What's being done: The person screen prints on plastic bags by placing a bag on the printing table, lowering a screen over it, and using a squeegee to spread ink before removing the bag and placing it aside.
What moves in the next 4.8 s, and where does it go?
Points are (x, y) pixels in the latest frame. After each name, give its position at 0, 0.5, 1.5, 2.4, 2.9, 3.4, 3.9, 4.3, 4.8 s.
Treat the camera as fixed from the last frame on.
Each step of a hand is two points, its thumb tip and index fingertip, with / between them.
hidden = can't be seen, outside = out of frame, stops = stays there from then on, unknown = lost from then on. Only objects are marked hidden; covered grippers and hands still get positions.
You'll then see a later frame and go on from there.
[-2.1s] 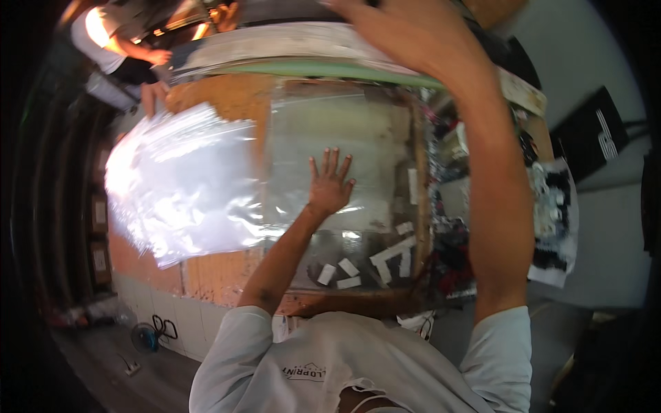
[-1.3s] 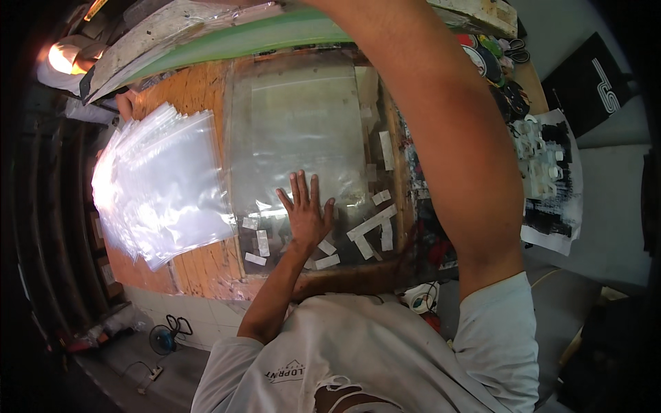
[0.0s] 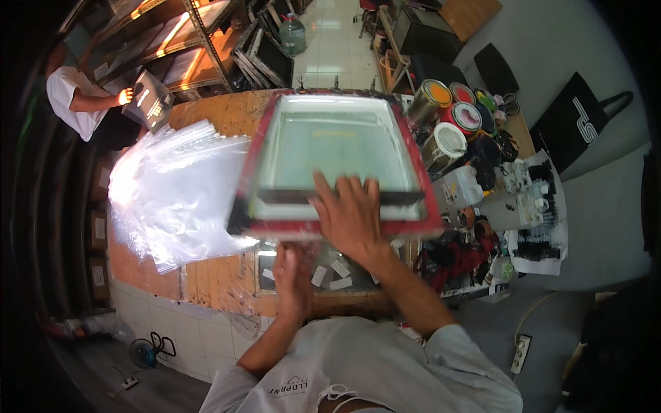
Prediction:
red wooden printing screen frame: (336, 160) (330, 174) (330, 171) (321, 77) (313, 66) (315, 77) (359, 66) (353, 69) (349, 93)
long dark squeegee: (341, 197) (337, 229) (340, 197) (329, 36) (322, 25) (322, 31) (313, 30) (305, 29) (348, 59)
clear plastic zip bag: hidden hidden hidden (329, 159) (244, 156) (167, 90) stops
clear plastic zip bag: hidden hidden hidden hidden hidden (226, 197) (330, 175) (327, 177) (325, 174)
left hand: (289, 254)/(297, 239) (301, 250)/(307, 249) (304, 255)/(305, 258) (291, 129)/(284, 123) (189, 176)/(188, 174) (281, 207)/(270, 189) (361, 201)/(354, 177) (345, 232)/(335, 210) (346, 230)/(339, 209)
right hand: (317, 202)/(317, 175) (334, 234)/(318, 211) (338, 207)/(322, 174) (307, 31)/(332, 24) (313, 24)/(337, 17) (313, 30)/(337, 19) (321, 17)/(344, 44) (324, 14)/(342, 40) (297, 52)/(321, 38)

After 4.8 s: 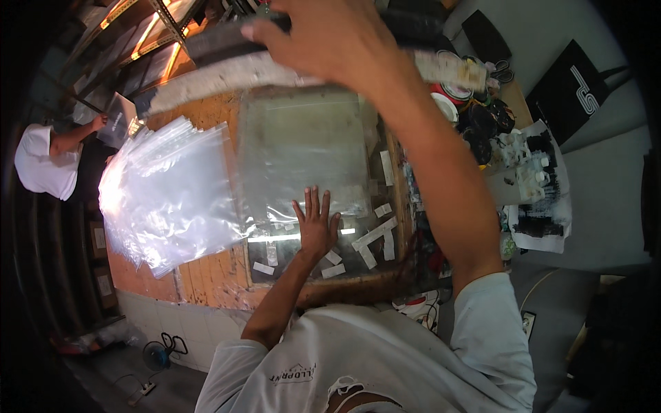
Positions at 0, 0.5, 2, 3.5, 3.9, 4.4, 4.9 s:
red wooden printing screen frame: (310, 70) (314, 154) (316, 157) (254, 74) (260, 55) (260, 61) (294, 62)
long dark squeegee: (305, 33) (325, 136) (316, 141) (266, 29) (265, 15) (264, 23) (283, 27)
clear plastic zip bag: (308, 157) hidden hidden (322, 177) (298, 152) (166, 213) (118, 63)
left hand: (336, 214)/(326, 193) (286, 246)/(296, 244) (293, 248)/(299, 243) (272, 107)/(268, 102) (220, 128)/(219, 126) (134, 230)/(119, 233) (347, 179)/(341, 155)
right hand: (241, 35)/(273, 15) (329, 144)/(308, 121) (313, 144)/(297, 125) (251, 25)/(283, 14) (247, 11)/(286, 14) (263, 13)/(295, 8) (255, 22)/(295, 46)

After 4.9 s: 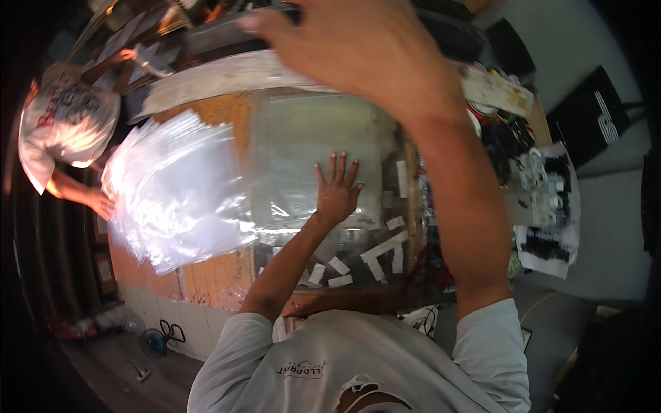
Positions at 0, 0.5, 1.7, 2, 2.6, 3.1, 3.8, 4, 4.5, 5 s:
red wooden printing screen frame: (320, 74) (327, 66) (329, 160) (328, 160) (328, 162) (330, 163) (294, 31) (296, 29) (298, 47) (294, 58)
long dark squeegee: (310, 29) hidden (334, 213) (336, 226) (332, 111) (340, 221) (326, 122) (321, 90) outside outside
clear plastic zip bag: (315, 165) (327, 166) hidden hidden hidden hidden (330, 162) (329, 162) (205, 187) (164, 198)
left hand: (360, 186)/(355, 161) (345, 220)/(336, 195) (298, 244)/(305, 243) (301, 246)/(305, 240) (302, 256)/(306, 255) (291, 252)/(292, 251) (282, 108)/(277, 101) (286, 104)/(287, 102) (148, 199)/(146, 201) (308, 189)/(292, 168)
right hand: (276, 21)/(322, 52) (261, 27)/(308, 40) (330, 216)/(314, 193) (333, 225)/(315, 205) (325, 119)/(313, 95) (325, 225)/(309, 191) outside outside outside outside

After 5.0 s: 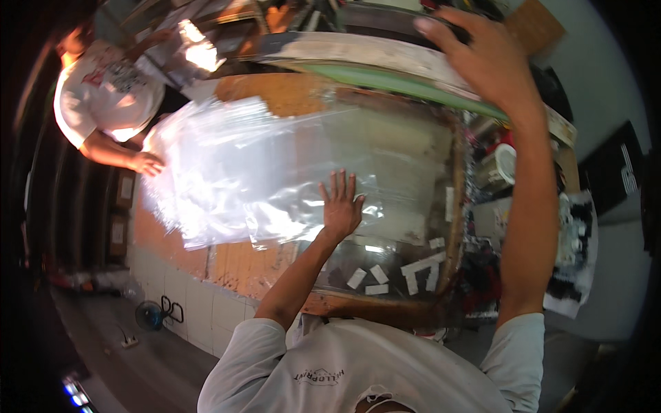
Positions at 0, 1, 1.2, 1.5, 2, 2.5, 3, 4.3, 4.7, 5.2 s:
red wooden printing screen frame: (408, 74) (445, 88) (438, 88) (428, 84) (413, 153) (385, 174) (386, 173) (385, 175) (396, 176) (424, 130)
long dark squeegee: (423, 26) hidden hidden hidden (429, 136) (401, 132) (395, 157) (395, 132) (394, 231) (436, 90)
clear plastic zip bag: (330, 173) (428, 181) (427, 183) (409, 187) (409, 187) hidden hidden hidden hidden (416, 175)
clear plastic zip bag: (284, 181) (338, 180) (337, 181) (296, 175) (262, 185) stops
left hand: (360, 198)/(349, 175) (390, 238)/(389, 214) (390, 236)/(388, 212) (294, 223)/(281, 207) (323, 220)/(313, 198) (346, 257)/(350, 258) (349, 260)/(351, 260) (346, 261)/(344, 262) (345, 256)/(343, 254) (346, 133)/(341, 122)
right hand: (418, 22)/(440, 13) (443, 24)/(454, 56) (439, 29)/(451, 58) (429, 12)/(444, 24) (399, 131)/(421, 106) (403, 137)/(391, 122) (395, 163)/(381, 141) (386, 139)/(380, 113) (379, 233)/(375, 201) (402, 71)/(429, 77)

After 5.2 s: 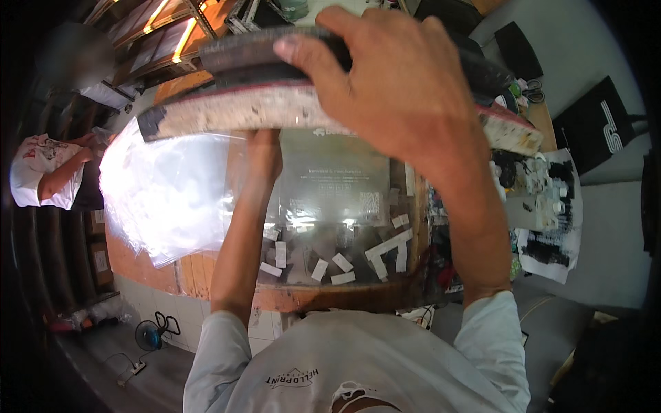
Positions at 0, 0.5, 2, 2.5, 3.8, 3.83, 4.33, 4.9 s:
red wooden printing screen frame: (336, 112) (319, 23) (367, 41) (362, 57) (335, 155) (336, 156) (332, 154) (321, 158)
long dark squeegee: (346, 57) hidden hidden (280, 0) (339, 209) (339, 203) (340, 102) (348, 216)
clear plastic zip bag: (333, 170) (333, 155) (116, 77) stops
clear plastic zip bag: (196, 191) (196, 191) (351, 153) (350, 163) hidden hidden hidden hidden
left hand: (280, 120)/(275, 108) (293, 98)/(291, 94) (353, 197)/(345, 172) (351, 219)/(344, 195) (301, 240)/(305, 239) (301, 240)/(305, 238) (301, 249)/(307, 248) (291, 247)/(289, 237)
right hand: (288, 45)/(339, 43) outside/(364, 0) outside/(353, 6) outside/(344, 13) (335, 212)/(318, 189) (334, 207)/(317, 184) (334, 111)/(323, 82) (334, 226)/(321, 184)

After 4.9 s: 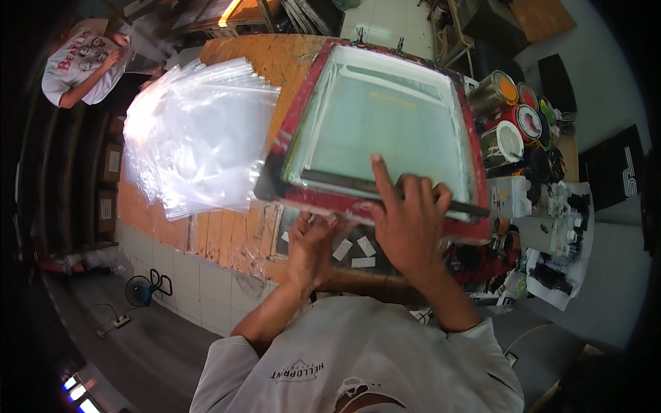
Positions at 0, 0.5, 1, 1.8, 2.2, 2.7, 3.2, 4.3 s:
red wooden printing screen frame: (380, 134) (443, 50) (447, 42) (405, 26) (450, 44) (409, 19) (414, 23) (453, 36)
long dark squeegee: (396, 194) hidden hidden outside outside outside outside hidden
clear plastic zip bag: hidden (382, 127) (373, 117) (117, 70) stops
clear plastic zip bag: hidden hidden hidden (257, 149) (354, 128) (339, 128) (230, 171) (233, 177)
left hand: (331, 217)/(329, 206) (341, 78)/(340, 73) (316, 82)/(313, 80) (313, 184)/(306, 165) (378, 185)/(381, 159) (290, 142)/(286, 138) (229, 173)/(215, 165) (406, 172)/(409, 145)
right hand: (378, 202)/(378, 158) outside outside outside outside/(461, 17) outside/(465, 2) outside outside/(450, 2)

